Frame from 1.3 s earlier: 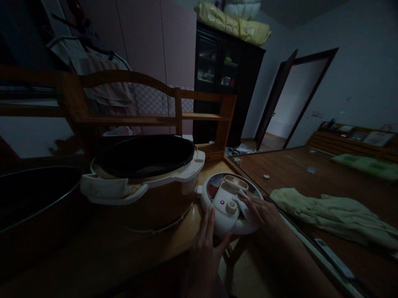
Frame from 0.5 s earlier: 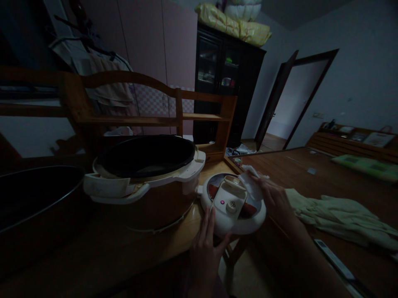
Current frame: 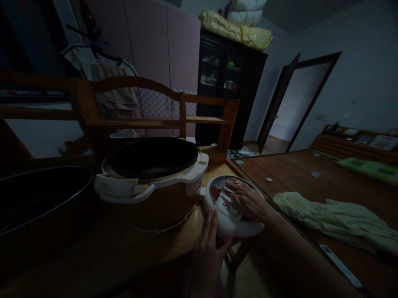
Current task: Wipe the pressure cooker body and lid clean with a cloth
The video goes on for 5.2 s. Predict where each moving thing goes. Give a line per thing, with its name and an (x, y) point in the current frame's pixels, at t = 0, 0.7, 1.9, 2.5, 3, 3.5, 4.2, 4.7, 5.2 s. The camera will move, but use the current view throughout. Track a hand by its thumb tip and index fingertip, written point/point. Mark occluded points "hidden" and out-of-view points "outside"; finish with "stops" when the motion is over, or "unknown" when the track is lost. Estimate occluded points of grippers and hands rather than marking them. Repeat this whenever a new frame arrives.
white wiping cloth: (229, 195) (253, 196) (237, 186) (249, 194) hidden hidden (231, 210) (241, 216) (221, 205)
left hand: (228, 233)/(217, 211) (227, 233)/(216, 211) (227, 233)/(217, 211) (228, 233)/(217, 211) (228, 233)/(216, 211) (227, 233)/(216, 211) (226, 233)/(217, 212) (227, 234)/(217, 212) (225, 233)/(207, 212)
right hand: (233, 197)/(222, 191) (261, 196)/(247, 192) (236, 187)/(228, 178) (252, 194)/(242, 184) unknown

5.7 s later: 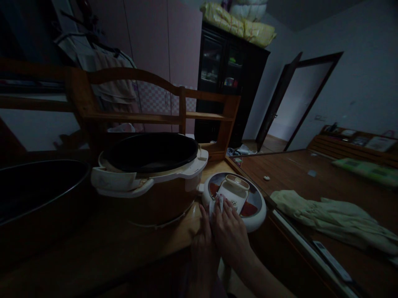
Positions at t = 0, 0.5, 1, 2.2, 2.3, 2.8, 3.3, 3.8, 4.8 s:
white wiping cloth: (217, 206) (222, 222) (256, 207) (228, 233) (229, 234) (270, 220) (232, 178) stops
left hand: (211, 229)/(202, 208) (221, 230)/(202, 208) (226, 228)/(204, 207) (213, 231)/(208, 206) (214, 230)/(209, 205) (226, 230)/(209, 204) (226, 231)/(209, 205) (223, 230)/(209, 204) (208, 219)/(201, 199)
right hand: (218, 218)/(213, 201) (231, 234)/(222, 216) (259, 216)/(258, 197) (234, 251)/(232, 227) (235, 252)/(233, 228) (270, 226)/(273, 207) (230, 188)/(231, 175) (229, 184)/(231, 177) (230, 180)/(235, 179)

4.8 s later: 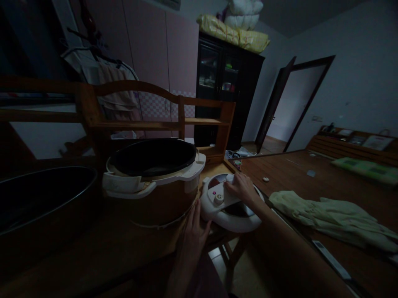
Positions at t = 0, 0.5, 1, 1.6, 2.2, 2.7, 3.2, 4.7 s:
white wiping cloth: (231, 179) (229, 178) (256, 168) (246, 194) (246, 207) (249, 209) (254, 209) (270, 212)
left hand: (207, 220)/(200, 201) (205, 221)/(201, 202) (206, 221)/(200, 202) (204, 219)/(199, 203) (232, 214)/(225, 204) (239, 210)/(230, 201) (249, 217)/(235, 205) (262, 225)/(258, 226)
right hand: (227, 181)/(232, 181) (225, 181)/(229, 178) (246, 169)/(252, 166) (251, 192)/(241, 187) unknown

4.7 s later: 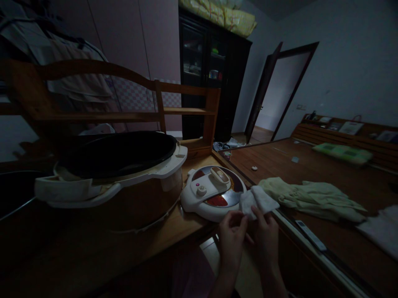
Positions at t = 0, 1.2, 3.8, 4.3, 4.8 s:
white wiping cloth: (257, 202) (204, 214) (246, 210) stops
left hand: (248, 216)/(245, 217) (189, 215)/(193, 217) unknown

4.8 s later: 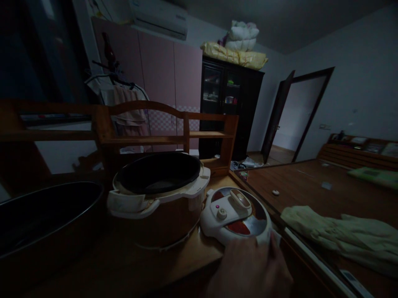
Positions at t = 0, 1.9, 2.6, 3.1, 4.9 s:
white wiping cloth: (273, 240) (268, 251) (277, 241) (251, 245) (250, 244)
left hand: (281, 264)/(276, 260) (250, 202)/(244, 195) (248, 200)/(244, 192) (219, 225)/(217, 238) (210, 232)/(214, 228)
right hand: (269, 254)/(273, 237) (272, 266)/(269, 241) (282, 251)/(283, 236) (249, 260)/(247, 237) (252, 258)/(245, 241)

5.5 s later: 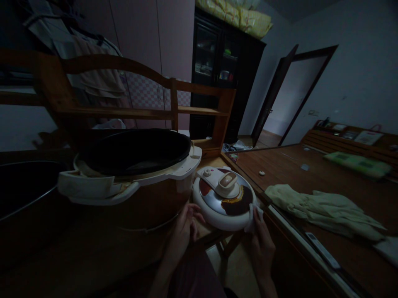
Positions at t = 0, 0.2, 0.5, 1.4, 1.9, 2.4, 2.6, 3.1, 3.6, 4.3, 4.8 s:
white wiping cloth: (254, 218) (251, 220) (249, 222) (246, 222) (230, 221) (235, 225) (240, 223) (239, 223) (211, 234) (209, 232) (211, 224)
left hand: (192, 207)/(199, 210) (193, 207)/(199, 212) (196, 209)/(204, 216) (195, 208)/(200, 208) (196, 208)/(201, 209) (191, 206)/(206, 207) (172, 211)/(196, 197) (191, 226)/(198, 198) (210, 234)/(215, 208) (211, 237)/(218, 211) (209, 234)/(213, 208)
right hand: (254, 231)/(255, 212) (252, 234)/(253, 215) (251, 238)/(250, 217) (248, 241)/(245, 219) (228, 238)/(220, 223) (237, 240)/(229, 224) (243, 239)/(238, 221) (241, 237)/(238, 219) (213, 251)/(205, 237) (211, 250)/(196, 241) (227, 247)/(216, 228)

